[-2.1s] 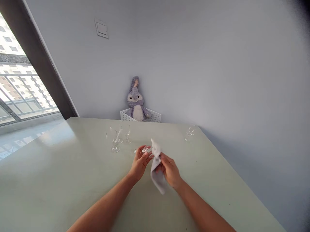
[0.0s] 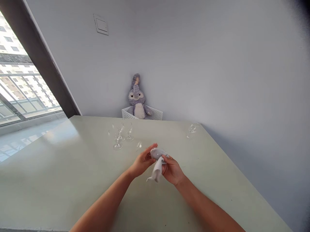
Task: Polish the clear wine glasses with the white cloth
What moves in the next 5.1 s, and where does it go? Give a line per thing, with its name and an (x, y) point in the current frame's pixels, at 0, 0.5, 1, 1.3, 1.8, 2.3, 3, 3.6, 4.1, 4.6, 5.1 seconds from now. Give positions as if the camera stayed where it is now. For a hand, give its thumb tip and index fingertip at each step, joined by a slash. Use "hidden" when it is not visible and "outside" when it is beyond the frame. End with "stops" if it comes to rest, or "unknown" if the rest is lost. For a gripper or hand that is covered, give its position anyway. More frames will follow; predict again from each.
white cloth: (157, 163) (160, 159) (169, 142) (158, 155) (164, 152) (154, 156) (141, 177) (141, 177) (141, 177) (139, 177) (165, 155)
clear wine glass: (152, 151) (156, 150) (147, 144) (154, 153) (163, 151) (146, 141) (169, 148) (182, 131) stops
clear wine glass: (129, 131) (129, 131) (129, 131) (129, 131) (129, 131) (129, 131) (129, 131) (129, 131) (129, 131) (128, 130) (143, 135)
left hand: (155, 158)/(156, 145) (150, 153)/(152, 147) (142, 151)/(143, 150) (148, 160)/(148, 164) (156, 160)/(156, 153) (147, 149)/(149, 147) (158, 161)/(159, 150) (155, 158)/(155, 151) (136, 142)/(133, 138) (133, 132)/(126, 131) (139, 134)/(141, 131)
right hand: (161, 156)/(156, 157) (160, 158)/(158, 157) (170, 150)/(167, 144) (156, 162)/(152, 152) (172, 148)/(165, 147) (151, 167)/(148, 160) (161, 151)/(159, 150) (178, 132)/(179, 132) (182, 138)/(182, 137) (137, 198)/(136, 184) (175, 147)/(172, 148)

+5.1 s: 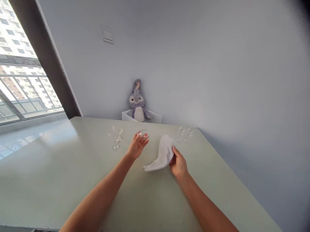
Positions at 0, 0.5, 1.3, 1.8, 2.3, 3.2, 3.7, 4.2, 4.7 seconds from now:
white cloth: (163, 155) (159, 155) (156, 164) (156, 164) (162, 157) (163, 150) (161, 153) (165, 152) (151, 159)
clear wine glass: (142, 136) (154, 149) (154, 149) (155, 149) (159, 149) (161, 151) (163, 146) (156, 147) (137, 139)
left hand: (139, 134)/(141, 132) (159, 156)/(157, 144) (156, 153)/(157, 143) (156, 154)/(157, 143) (152, 154)/(156, 148) (152, 157)/(154, 159) (152, 157)/(157, 147) (159, 153)/(158, 149) (142, 140)/(135, 136)
right hand: (172, 148)/(170, 149) (155, 163)/(153, 159) (164, 152)/(158, 156) (164, 153)/(157, 157) (162, 154)/(161, 158) (163, 154)/(159, 153) (166, 152)/(163, 152) (162, 157)/(160, 157) (157, 162)/(154, 159)

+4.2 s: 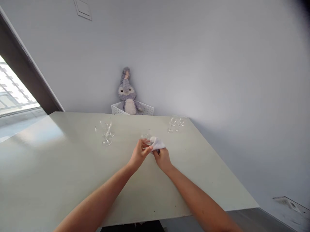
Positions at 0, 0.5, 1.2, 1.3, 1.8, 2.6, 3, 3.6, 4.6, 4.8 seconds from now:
white cloth: (156, 144) (143, 152) (144, 156) (144, 156) (144, 156) (144, 153) (154, 152) (146, 155) (144, 156) (146, 152)
clear wine glass: (147, 140) (125, 133) (178, 128) (181, 128) (184, 127) (182, 130) stops
clear wine glass: (104, 133) (104, 133) (104, 133) (104, 133) (104, 133) (102, 135) (128, 134) (142, 144) stops
left hand: (150, 145)/(149, 141) (132, 134)/(124, 130) (150, 152)/(149, 144) (151, 152)/(149, 145) (147, 148)/(147, 142) (94, 135)/(103, 135) (129, 134)/(126, 131) (144, 147)/(145, 140) (143, 146)/(144, 138) (141, 145)/(144, 141)
right hand: (153, 149)/(151, 149) (148, 154)/(146, 152) (174, 135)/(174, 136) (178, 135)/(177, 135) (181, 135)/(182, 134) (141, 160)/(141, 163) (163, 139)/(160, 141) (148, 150)/(146, 154) (147, 153)/(144, 157) (144, 155)/(146, 159)

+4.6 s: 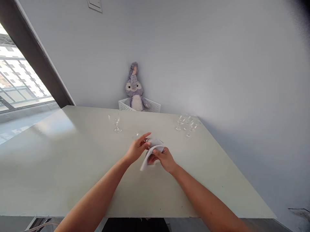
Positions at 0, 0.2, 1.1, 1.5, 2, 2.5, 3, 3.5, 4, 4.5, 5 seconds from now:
white cloth: (152, 153) (153, 149) (153, 141) (163, 145) (156, 149) (156, 146) (157, 146) (156, 145) (143, 162) stops
clear wine glass: (149, 140) (149, 142) (149, 142) (162, 143) (155, 138) (147, 139) (149, 143) (130, 130) (152, 144) (179, 127) (182, 126)
left hand: (150, 143)/(151, 134) (148, 142)/(151, 138) (145, 146)/(143, 148) (155, 150)/(154, 145) (150, 149)/(152, 138) (148, 140)/(144, 135) (153, 148)/(150, 136) (122, 132)/(127, 121) (156, 153)/(154, 135) (136, 135)/(132, 129) (128, 135)/(124, 131)
right hand: (155, 150)/(151, 153) (151, 152)/(153, 155) (153, 153)/(149, 147) (167, 139)/(166, 144) (154, 146)/(152, 146) (156, 151)/(152, 146) (153, 152)/(152, 146) (155, 154)/(153, 150) (155, 148)/(155, 148) (176, 131)/(175, 132) (179, 130)/(179, 132)

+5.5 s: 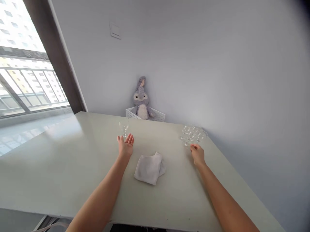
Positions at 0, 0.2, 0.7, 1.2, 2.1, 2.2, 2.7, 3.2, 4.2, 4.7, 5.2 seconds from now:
white cloth: (150, 168) (150, 168) (154, 162) (164, 154) (165, 158) (163, 158) (162, 158) (164, 158) (177, 143) (172, 157) hidden
clear wine glass: (124, 129) (124, 130) (131, 130) (154, 145) (158, 151) (159, 151) (158, 151) (158, 152) (152, 141) (170, 157) (171, 147)
left hand: (122, 136)/(120, 137) (117, 131)/(121, 133) (129, 128)/(129, 127) (159, 151)/(157, 140) (158, 150)/(161, 146) (159, 152)/(163, 146) (159, 151)/(162, 148) (158, 149)/(161, 147) (146, 146)/(147, 144) (160, 159)/(162, 157) (160, 157)/(165, 149)
right hand: (191, 145)/(190, 145) (167, 155)/(166, 155) (158, 159)/(157, 165) (167, 154)/(162, 154) (160, 161)/(158, 162) (164, 156)/(160, 160) (163, 157)/(158, 161) (159, 163)/(158, 165) (172, 154)/(169, 146) (173, 149)/(168, 152) unknown

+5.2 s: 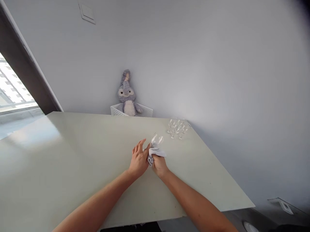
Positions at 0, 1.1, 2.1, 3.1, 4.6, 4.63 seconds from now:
white cloth: hidden (141, 167) (137, 171) (139, 168) (148, 132) (146, 132)
clear wine glass: (156, 142) (135, 139) (186, 138) (183, 138) stops
left hand: (147, 153)/(151, 145) (140, 144)/(132, 134) (137, 143)/(134, 134) (137, 178)/(138, 172) unknown

